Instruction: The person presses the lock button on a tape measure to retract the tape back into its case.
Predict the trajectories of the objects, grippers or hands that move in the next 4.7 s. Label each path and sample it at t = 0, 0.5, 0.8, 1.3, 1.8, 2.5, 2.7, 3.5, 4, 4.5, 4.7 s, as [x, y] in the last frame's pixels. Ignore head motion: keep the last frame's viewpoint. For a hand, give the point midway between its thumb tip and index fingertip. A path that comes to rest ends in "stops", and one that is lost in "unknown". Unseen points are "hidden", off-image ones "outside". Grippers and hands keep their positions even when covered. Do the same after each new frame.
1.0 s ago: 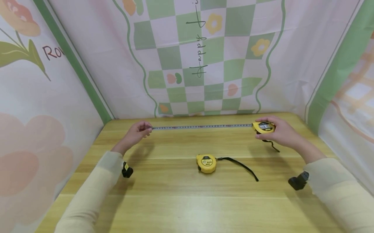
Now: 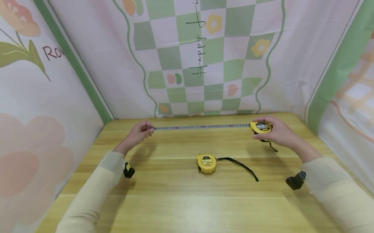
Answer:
yellow tape measure with black strap: [262, 127] [261, 128] [259, 127] [259, 127] [258, 127] [256, 127] [256, 127] [254, 127] [253, 128] stops
left hand: [162, 129] [163, 129] [163, 129] [164, 128] [166, 129] [167, 128] [168, 128] [171, 128] [173, 129] stops
right hand: [260, 128] [259, 128] [259, 128] [258, 128] [257, 128] [255, 127] [255, 128] [254, 128] [253, 129] stops

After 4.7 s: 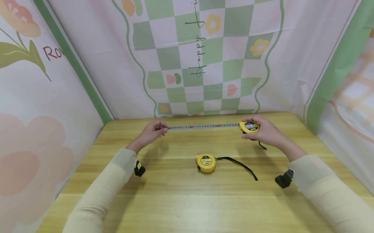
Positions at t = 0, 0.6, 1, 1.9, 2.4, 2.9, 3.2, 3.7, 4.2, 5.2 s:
yellow tape measure with black strap: [250, 127] [248, 127] [247, 127] [242, 128] [239, 127] [238, 127] [236, 128] [235, 128] [233, 128] [231, 128]
left hand: [175, 129] [176, 128] [177, 129] [179, 129] [181, 129] [182, 129] [184, 129] [185, 129] [188, 129] [191, 128]
right hand: [250, 128] [248, 128] [246, 128] [242, 129] [239, 129] [238, 128] [237, 129] [236, 129] [233, 129] [231, 129]

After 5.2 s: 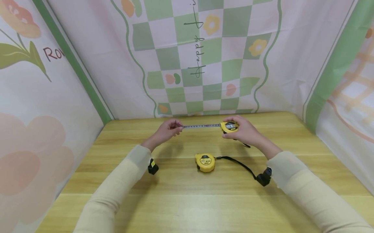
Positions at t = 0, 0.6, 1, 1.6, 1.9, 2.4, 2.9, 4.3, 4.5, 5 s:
yellow tape measure with black strap: [230, 127] [229, 128] [227, 128] [225, 128] [225, 128] [222, 128] [221, 129] [216, 130] stops
left hand: [190, 128] [191, 128] [192, 128] [194, 128] [195, 128] [197, 128] [199, 129] [204, 130] stops
right hand: [231, 128] [229, 129] [228, 129] [226, 130] [225, 130] [223, 130] [222, 130] [217, 131] stops

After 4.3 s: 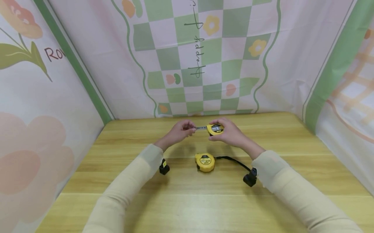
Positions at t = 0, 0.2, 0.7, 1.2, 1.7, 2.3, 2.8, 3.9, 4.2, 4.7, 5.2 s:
yellow tape measure with black strap: [216, 129] [214, 129] [213, 130] [212, 130] [211, 131] [210, 131] [210, 131] [208, 130] [208, 130] [207, 131] [206, 133]

